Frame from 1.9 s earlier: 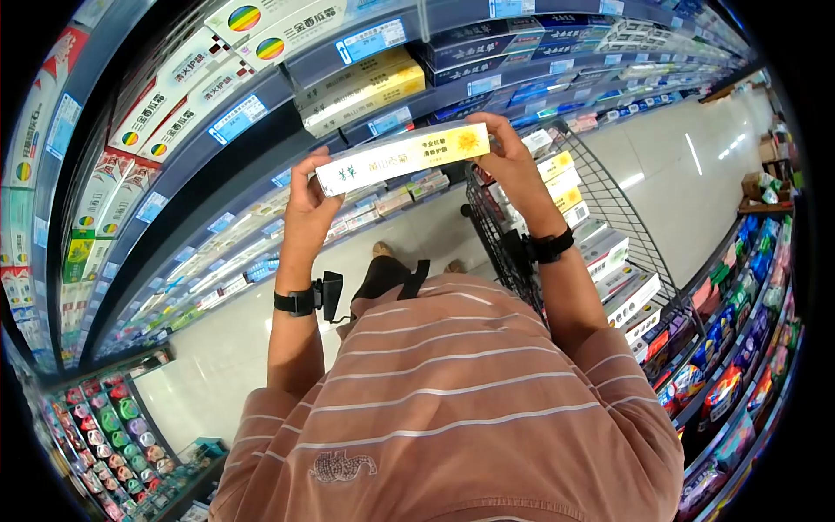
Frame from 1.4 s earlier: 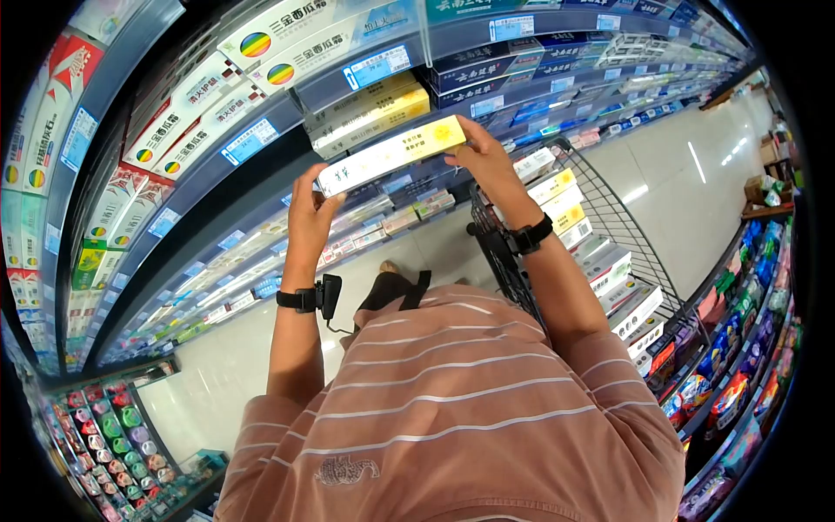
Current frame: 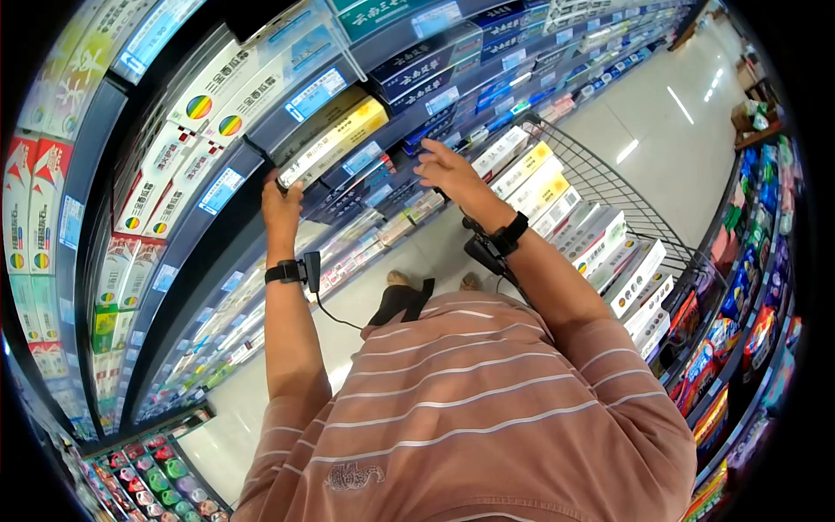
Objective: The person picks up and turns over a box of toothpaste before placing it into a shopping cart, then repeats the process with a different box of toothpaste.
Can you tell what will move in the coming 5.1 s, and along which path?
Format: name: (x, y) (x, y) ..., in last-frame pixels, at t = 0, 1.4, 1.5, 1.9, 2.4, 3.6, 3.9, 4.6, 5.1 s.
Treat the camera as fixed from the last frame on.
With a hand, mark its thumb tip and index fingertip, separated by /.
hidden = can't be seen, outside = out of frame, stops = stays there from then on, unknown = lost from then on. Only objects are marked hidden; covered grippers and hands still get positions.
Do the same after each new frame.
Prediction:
white and yellow toothpaste box: (519, 172) (510, 177) (511, 175) (512, 178) (499, 162) (422, 197) (418, 205) stops
left hand: (298, 183)/(284, 170) (469, 218)/(461, 215) (481, 208)/(473, 208) (487, 199)/(479, 200) (453, 193)/(455, 188) (323, 212)/(356, 218) (318, 212)/(358, 227) (319, 213)/(355, 230) (326, 218)/(351, 230)
right hand: (421, 164)/(424, 143) (534, 147)/(541, 147) (536, 151)/(540, 152) (534, 150)/(540, 146) (532, 129)/(536, 134) (489, 145)/(474, 169) (485, 148)/(475, 181) (482, 152)/(473, 188) (480, 158)/(469, 186)

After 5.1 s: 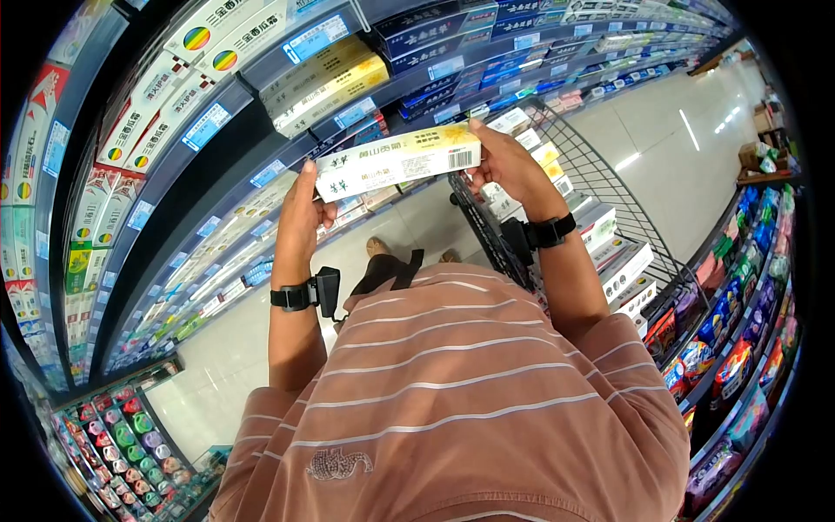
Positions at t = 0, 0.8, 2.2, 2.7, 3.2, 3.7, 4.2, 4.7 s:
white and yellow toothpaste box: (398, 161) (395, 160) (337, 103) (331, 96) stops
left hand: (307, 162)/(332, 180) (332, 208)/(316, 173) (292, 154)/(274, 133) (287, 141)/(271, 124) (289, 133)/(270, 118) (305, 160)/(286, 144) (381, 197)/(370, 176) (390, 210)/(379, 191)
right hand: (475, 122)/(461, 151) (466, 148)/(454, 111) (390, 89)/(385, 68) (382, 87)/(382, 72) (369, 94)/(385, 72) (466, 122)/(471, 113) (538, 150)/(550, 157) (529, 150)/(552, 153)

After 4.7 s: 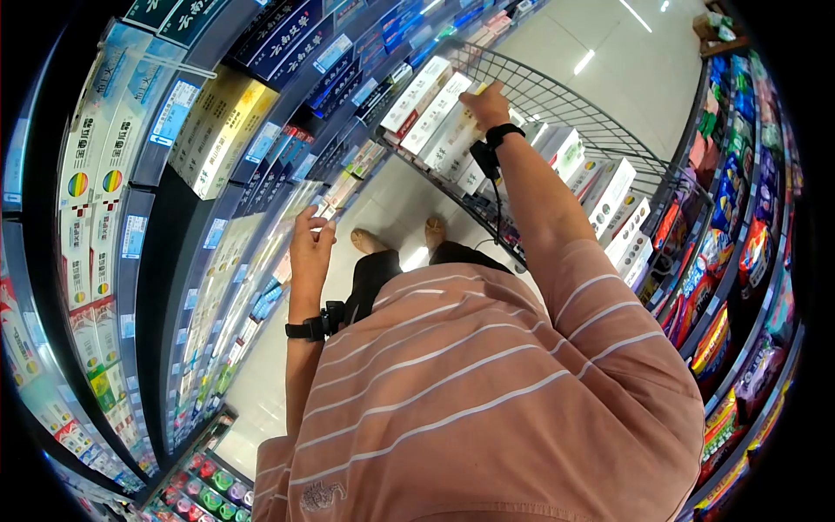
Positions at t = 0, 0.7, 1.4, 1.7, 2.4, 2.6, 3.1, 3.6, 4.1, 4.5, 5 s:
white and yellow toothpaste box: (453, 128) (417, 119) (311, 162) (304, 173) (304, 174) (300, 177) (291, 187) (278, 194) (266, 197) (258, 197) (246, 192)
left hand: (331, 225)/(315, 209) (378, 188)/(372, 136) (241, 211)/(272, 195) (224, 216)/(264, 202) (221, 215)/(262, 206) (218, 219)/(260, 210) (214, 230)/(256, 221) (207, 239)/(243, 225) (211, 243)/(230, 228) (210, 247)/(218, 226) (212, 246)/(203, 224)
right hand: (460, 97)/(488, 90) (453, 73)/(449, 75) (390, 104)/(381, 102) (374, 108)/(371, 131) (373, 102)/(361, 131) (362, 105)/(363, 136) (345, 112)/(353, 143) (329, 123)/(334, 147) (318, 143)/(320, 136) (316, 144)/(309, 128) (292, 143)/(286, 124)

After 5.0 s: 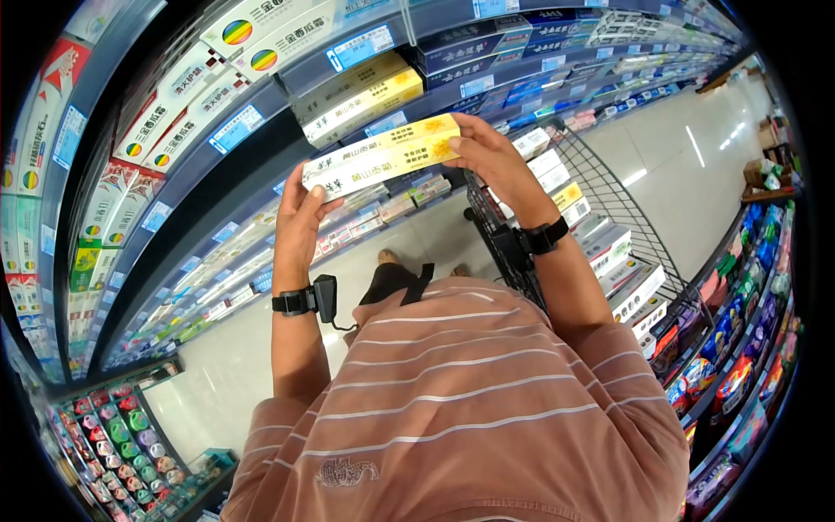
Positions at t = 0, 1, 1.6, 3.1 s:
white and yellow toothpaste box: (382, 155) (392, 153) (372, 161) (393, 170)
left hand: (317, 185)/(311, 162) (299, 87)/(284, 81) (273, 118)/(258, 111) (304, 104)/(305, 116)
right hand: (457, 138)/(447, 120) (456, 126)/(454, 120) (420, 130)/(421, 125) (448, 142)/(444, 135)

